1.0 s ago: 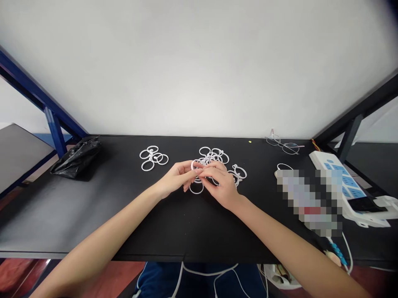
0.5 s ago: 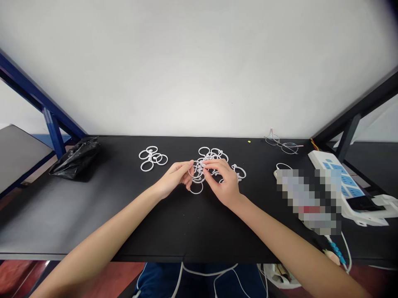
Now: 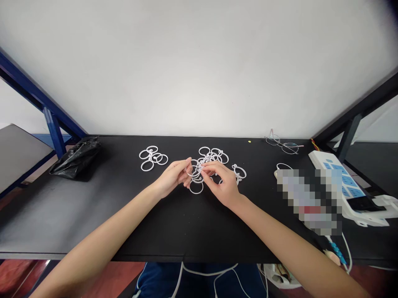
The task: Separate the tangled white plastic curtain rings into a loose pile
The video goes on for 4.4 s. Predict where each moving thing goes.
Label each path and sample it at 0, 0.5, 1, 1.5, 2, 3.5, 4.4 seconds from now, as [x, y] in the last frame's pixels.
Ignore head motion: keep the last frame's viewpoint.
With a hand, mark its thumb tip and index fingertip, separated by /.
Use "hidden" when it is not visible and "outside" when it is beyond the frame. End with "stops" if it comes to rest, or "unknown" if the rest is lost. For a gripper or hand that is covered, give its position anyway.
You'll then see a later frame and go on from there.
left hand: [193, 158]/[187, 173] [192, 157]/[197, 163] [202, 174]/[202, 170] [201, 174]/[200, 173] [200, 172]/[200, 174] stops
right hand: [205, 172]/[201, 173] [204, 172]/[201, 173] [204, 174]/[200, 174] [203, 175]/[203, 181] [201, 176]/[200, 181] [203, 177]/[207, 186] [203, 176]/[206, 186]

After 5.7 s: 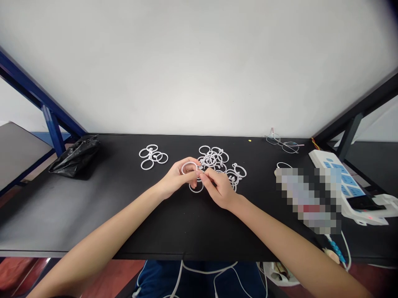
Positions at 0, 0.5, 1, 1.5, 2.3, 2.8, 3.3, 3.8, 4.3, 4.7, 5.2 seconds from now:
white plastic curtain ring: [190, 169] [190, 168] [190, 168] [183, 164] [175, 156] [175, 157] [172, 155] [178, 152] stops
left hand: [202, 172]/[201, 167] [202, 172]/[201, 165] [202, 172]/[201, 165] [198, 163]/[192, 164] [181, 153]/[179, 153] [172, 151]/[174, 154] [181, 157]/[176, 154] [175, 156]/[175, 152] [180, 154]/[180, 154] [196, 164]/[197, 166] [201, 180]/[203, 174]

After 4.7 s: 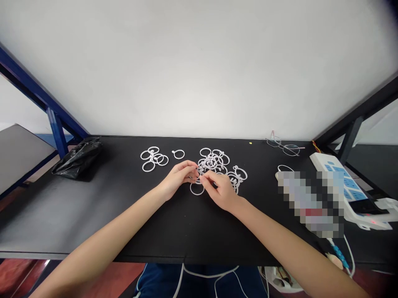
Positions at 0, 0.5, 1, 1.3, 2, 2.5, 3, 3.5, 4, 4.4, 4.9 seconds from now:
white plastic curtain ring: [197, 188] [200, 188] [201, 187] [204, 178] [207, 175] [207, 175] [210, 175] [210, 173] [209, 172] [203, 172] [205, 173]
left hand: [197, 166]/[198, 168] [202, 182]/[204, 176] [199, 178]/[203, 174] [202, 176]/[203, 175] [205, 176]/[202, 175] [204, 179]/[203, 174] [207, 181]/[203, 176] [205, 178]/[198, 172] [201, 172]/[194, 170] [202, 175]/[195, 172] [204, 175]/[208, 166]
right hand: [202, 178]/[205, 187] [200, 178]/[202, 186] [202, 181]/[201, 186] [210, 172]/[208, 177] [211, 171]/[210, 179] [213, 170]/[212, 177] [214, 169]/[212, 176] [206, 173]/[206, 171] [207, 172]/[203, 168] [200, 177]/[197, 171] [208, 174]/[206, 173]

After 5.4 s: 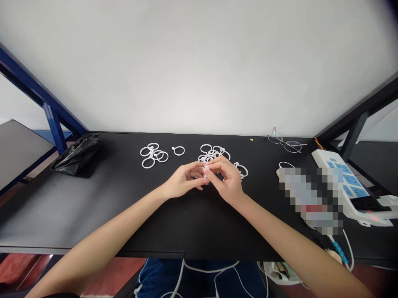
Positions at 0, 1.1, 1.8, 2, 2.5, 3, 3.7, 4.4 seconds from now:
white plastic curtain ring: [205, 172] [182, 153] [165, 155] stops
left hand: [209, 181]/[212, 170] [187, 158]/[185, 148] [169, 155]/[164, 152] [171, 153]/[166, 147] [192, 168]/[190, 168] [192, 170]/[189, 173] [196, 175]/[197, 173] [199, 175]/[195, 174]
right hand: [206, 171]/[206, 173] [212, 166]/[209, 163] [212, 166]/[208, 165] [212, 167]/[207, 166] [212, 166]/[207, 166] [210, 168]/[205, 169] [208, 168]/[204, 169] [209, 171]/[205, 172]

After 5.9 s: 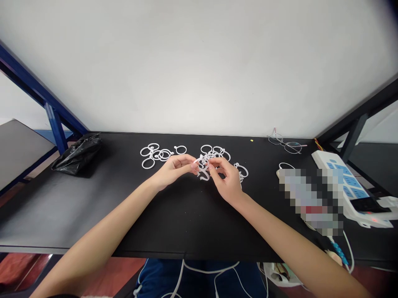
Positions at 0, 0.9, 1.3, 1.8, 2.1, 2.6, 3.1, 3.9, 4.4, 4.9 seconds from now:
white plastic curtain ring: [198, 163] [199, 168] [195, 169] [190, 171] [192, 169] stops
white plastic curtain ring: [204, 173] [205, 168] [208, 166] [203, 175] [200, 181] [202, 177] [200, 176] [203, 177] [200, 180] [201, 183]
left hand: [197, 165]/[199, 166] [195, 166]/[195, 169] [197, 168]/[194, 172] [195, 162]/[184, 172] [195, 159]/[187, 170] stops
right hand: [210, 166]/[207, 164] [201, 178]/[204, 159] [208, 169]/[205, 162] [208, 170]/[204, 169] [202, 174]/[199, 173] [205, 172]/[198, 163] [204, 171]/[199, 161] [205, 171]/[199, 167] [202, 175]/[195, 159] [203, 177]/[198, 154]

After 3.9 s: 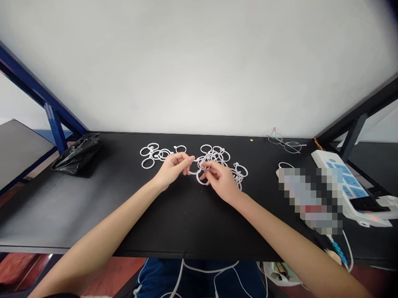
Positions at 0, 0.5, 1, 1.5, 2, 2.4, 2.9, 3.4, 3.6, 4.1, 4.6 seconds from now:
white plastic curtain ring: [194, 166] [195, 168] [194, 166] [192, 163] [196, 165] [201, 167] stops
left hand: [194, 157]/[188, 168] [196, 159]/[189, 169] [195, 158]/[188, 168] [193, 154]/[187, 166] [195, 157]/[189, 167] [202, 168]/[196, 174] [204, 174]/[202, 177] [204, 176]/[202, 178] [204, 176]/[202, 176] [204, 175]/[199, 171] [204, 175]/[206, 169]
right hand: [205, 171]/[198, 167] [202, 175]/[195, 159] [203, 177]/[198, 153] [207, 172]/[196, 160] [208, 169]/[200, 159] [202, 170]/[200, 158] [206, 167]/[198, 164] [206, 167]/[198, 160] [206, 168]/[198, 160] [207, 168]/[199, 160] [208, 167]/[203, 170]

